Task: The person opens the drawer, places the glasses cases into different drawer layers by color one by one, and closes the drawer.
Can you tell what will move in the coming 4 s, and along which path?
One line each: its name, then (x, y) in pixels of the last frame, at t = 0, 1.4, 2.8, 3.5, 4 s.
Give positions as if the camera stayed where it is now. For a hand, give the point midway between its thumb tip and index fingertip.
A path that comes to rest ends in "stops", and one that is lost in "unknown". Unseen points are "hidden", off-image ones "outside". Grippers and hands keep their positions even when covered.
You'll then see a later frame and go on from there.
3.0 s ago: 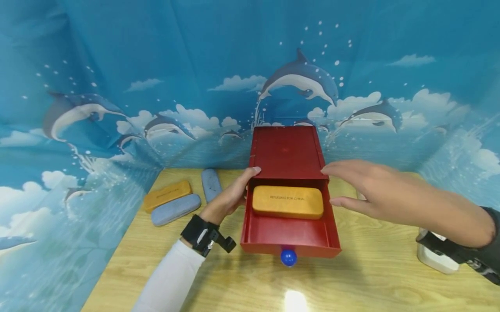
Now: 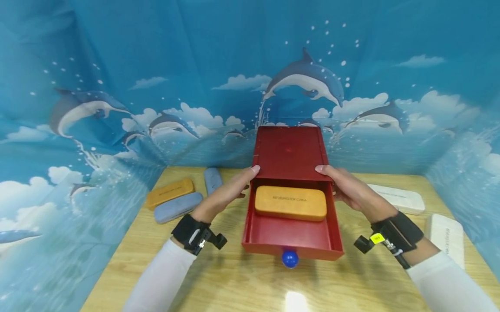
left hand: (257, 168) (202, 171) (183, 185) (178, 187) (176, 185)

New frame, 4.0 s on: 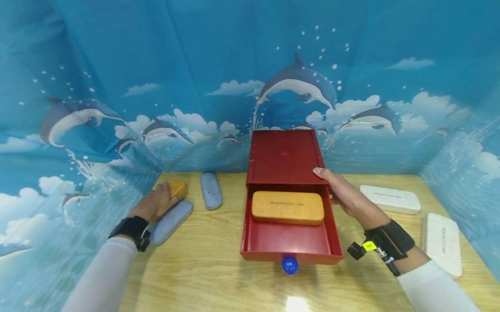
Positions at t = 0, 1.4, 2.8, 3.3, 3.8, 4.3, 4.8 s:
yellow glasses case: (167, 198) (215, 184) (295, 212) (301, 226) (299, 229) (296, 230) (292, 233)
left hand: (171, 191) (221, 179) (301, 215) (309, 228) (307, 232) (304, 235) (298, 240)

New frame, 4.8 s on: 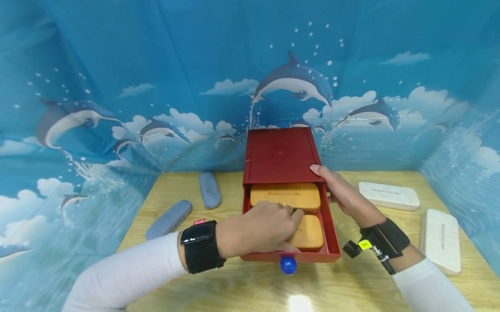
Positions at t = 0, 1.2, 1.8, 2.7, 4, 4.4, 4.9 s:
yellow glasses case: (287, 231) (285, 233) (276, 229) stops
red drawer with blue knob: (289, 232) (289, 232) (289, 232) (289, 232) (286, 230) (286, 225) (287, 220)
left hand: (294, 239) (294, 236) (293, 248) (285, 295) (290, 275) (289, 268) (292, 261)

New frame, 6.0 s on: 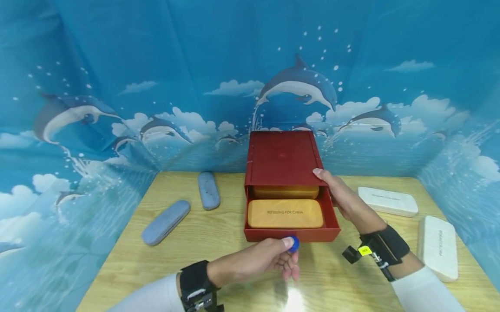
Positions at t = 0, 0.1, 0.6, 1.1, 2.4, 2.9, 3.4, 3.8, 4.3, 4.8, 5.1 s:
red drawer with blue knob: (291, 215) (291, 215) (291, 215) (290, 214) (288, 202) (286, 196) stops
left hand: (293, 253) (293, 253) (299, 249) (299, 252) (292, 223) (291, 212) (291, 206) (289, 206) (290, 227) (290, 217) (291, 217)

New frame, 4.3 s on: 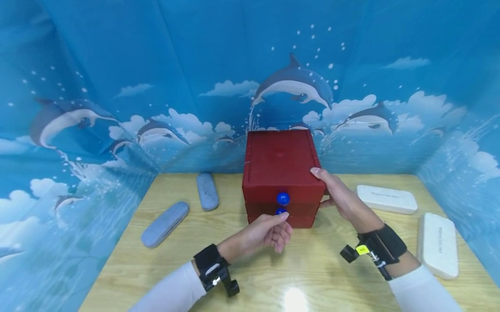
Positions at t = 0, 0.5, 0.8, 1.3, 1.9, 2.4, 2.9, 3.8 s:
red drawer with blue knob: (282, 211) (282, 210) (282, 210) (282, 212) (283, 217) (283, 223) (284, 231) (284, 241)
left hand: (288, 226) (288, 217) (289, 217) (290, 221) (290, 234) (291, 246) (293, 263) (293, 283)

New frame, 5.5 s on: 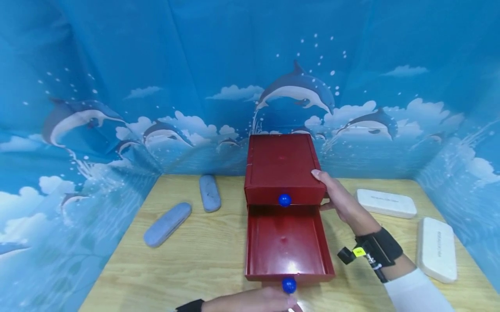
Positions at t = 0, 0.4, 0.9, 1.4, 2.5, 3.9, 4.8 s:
blue glasses case: (168, 224) (168, 224) (168, 224) (168, 224) (168, 224) (169, 224) (196, 223)

